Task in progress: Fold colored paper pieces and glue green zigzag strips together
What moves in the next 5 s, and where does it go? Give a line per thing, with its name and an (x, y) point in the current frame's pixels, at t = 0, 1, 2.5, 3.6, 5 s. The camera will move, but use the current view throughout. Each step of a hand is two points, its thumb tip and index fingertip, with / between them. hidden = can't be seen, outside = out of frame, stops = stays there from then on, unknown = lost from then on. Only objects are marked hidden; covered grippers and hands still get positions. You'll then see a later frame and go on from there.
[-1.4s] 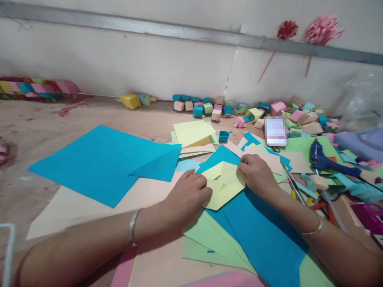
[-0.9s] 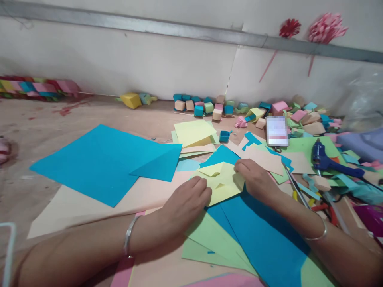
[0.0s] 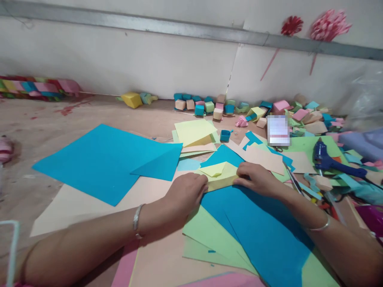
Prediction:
pale yellow folded paper: (220, 175) (220, 176) (213, 193) (221, 197) (226, 202)
left hand: (207, 186)/(202, 193) (208, 189)/(200, 186) (210, 187)/(207, 170) (206, 196)/(212, 192) (210, 214)/(214, 203)
right hand: (233, 180)/(241, 183) (239, 180)/(244, 178) (232, 186)/(234, 189) (234, 179)/(228, 180) (246, 181)/(247, 189)

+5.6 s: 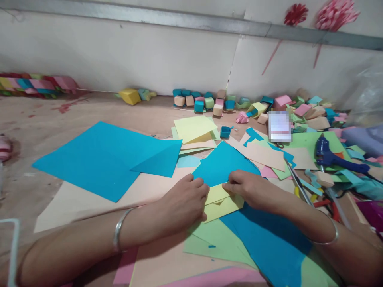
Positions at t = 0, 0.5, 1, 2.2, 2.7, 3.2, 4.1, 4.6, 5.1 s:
pale yellow folded paper: (221, 201) (214, 202) (216, 205) (213, 183) (217, 195) (219, 204) (219, 209) (218, 209) (230, 211)
left hand: (205, 219)/(199, 207) (176, 222)/(179, 222) (194, 199)/(199, 198) (212, 185)/(218, 181) (214, 196)/(221, 182) (219, 193)/(223, 190) (211, 187)/(213, 186) (218, 190)/(219, 189) (223, 192)/(220, 189)

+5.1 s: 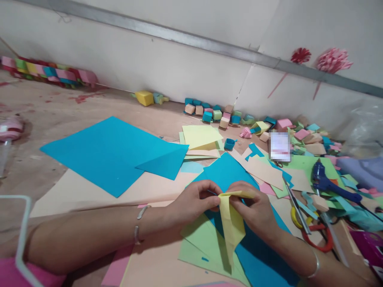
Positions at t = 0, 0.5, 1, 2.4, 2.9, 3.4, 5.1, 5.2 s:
pale yellow folded paper: (231, 221) (233, 230) (232, 227) (221, 231) (224, 237) (234, 240) (214, 212) (216, 203)
left hand: (226, 200)/(222, 197) (226, 202)/(224, 199) (226, 197)/(221, 199) (228, 193)/(219, 205) (230, 195)/(224, 207) (232, 205)/(228, 207) (229, 199)/(227, 200) (230, 204)/(230, 199)
right hand: (229, 197)/(226, 198) (232, 203)/(226, 201) (235, 198)/(242, 203) (232, 203)/(239, 214) (233, 210)/(244, 216) (231, 213)/(235, 218) (235, 209)/(219, 194) (234, 207)/(218, 190)

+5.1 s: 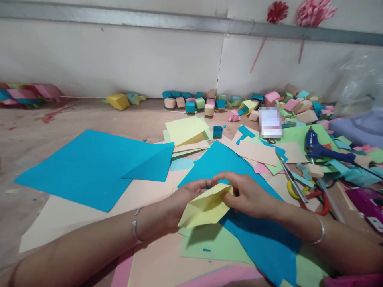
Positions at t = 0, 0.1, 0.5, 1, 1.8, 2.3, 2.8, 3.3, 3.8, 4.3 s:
pale yellow folded paper: (208, 206) (208, 197) (214, 190) (218, 189) (209, 181) (215, 188) (217, 188) (218, 184) (217, 191) (215, 195)
left hand: (218, 191)/(219, 190) (219, 197)/(222, 190) (221, 207)/(223, 194) (224, 227)/(227, 215) (217, 198)/(218, 177) (223, 213)/(224, 186) (219, 204)/(216, 182) (213, 194)/(214, 187) (210, 189)/(212, 187) (212, 185)/(209, 189)
right hand: (229, 198)/(211, 187) (228, 195)/(210, 182) (223, 199)/(212, 178) (219, 195)/(225, 199) (224, 185)/(219, 185) (224, 184)/(220, 183) (225, 182)/(221, 179) (224, 183)/(218, 178) (221, 186)/(218, 180) (220, 195)/(217, 186)

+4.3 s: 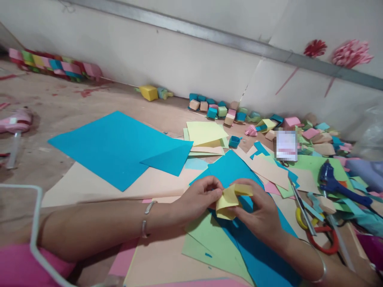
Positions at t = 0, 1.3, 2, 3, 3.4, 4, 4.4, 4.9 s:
pale yellow folded paper: (228, 201) (230, 210) (224, 212) (223, 192) (221, 190) (220, 195) (221, 195) (220, 191)
left hand: (228, 190)/(222, 194) (231, 195)/(223, 197) (223, 198)/(223, 205) (226, 202)/(227, 184) (223, 197)/(223, 189) (225, 200)/(222, 198) (216, 205)/(221, 202) (225, 193)/(223, 181)
right hand: (231, 202)/(232, 193) (235, 202)/(226, 193) (226, 203)/(224, 200) (229, 193)/(229, 196) (230, 191)/(225, 193) (227, 204)/(225, 205) (228, 200)/(224, 203) (236, 190)/(235, 192)

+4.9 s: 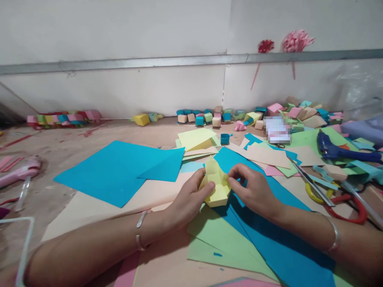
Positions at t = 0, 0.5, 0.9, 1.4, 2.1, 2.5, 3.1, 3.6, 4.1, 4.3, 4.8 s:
left hand: (219, 182)/(217, 173) (220, 183)/(221, 179) (222, 195)/(222, 189) (215, 195)/(221, 195) (213, 189)/(216, 192) (214, 200)/(219, 191) (218, 187)/(219, 177) (219, 186)/(218, 176) (215, 186)/(216, 179) (212, 192)/(216, 182) (219, 198)/(218, 190)
right hand: (232, 179)/(232, 181) (230, 184)/(216, 178) (231, 186)/(225, 192) (233, 191)/(233, 201) (234, 193)/(233, 201) (229, 199)/(221, 197) (229, 192)/(225, 165) (231, 195)/(223, 170) (229, 198)/(221, 186) (226, 199)/(219, 190) (228, 198)/(219, 200)

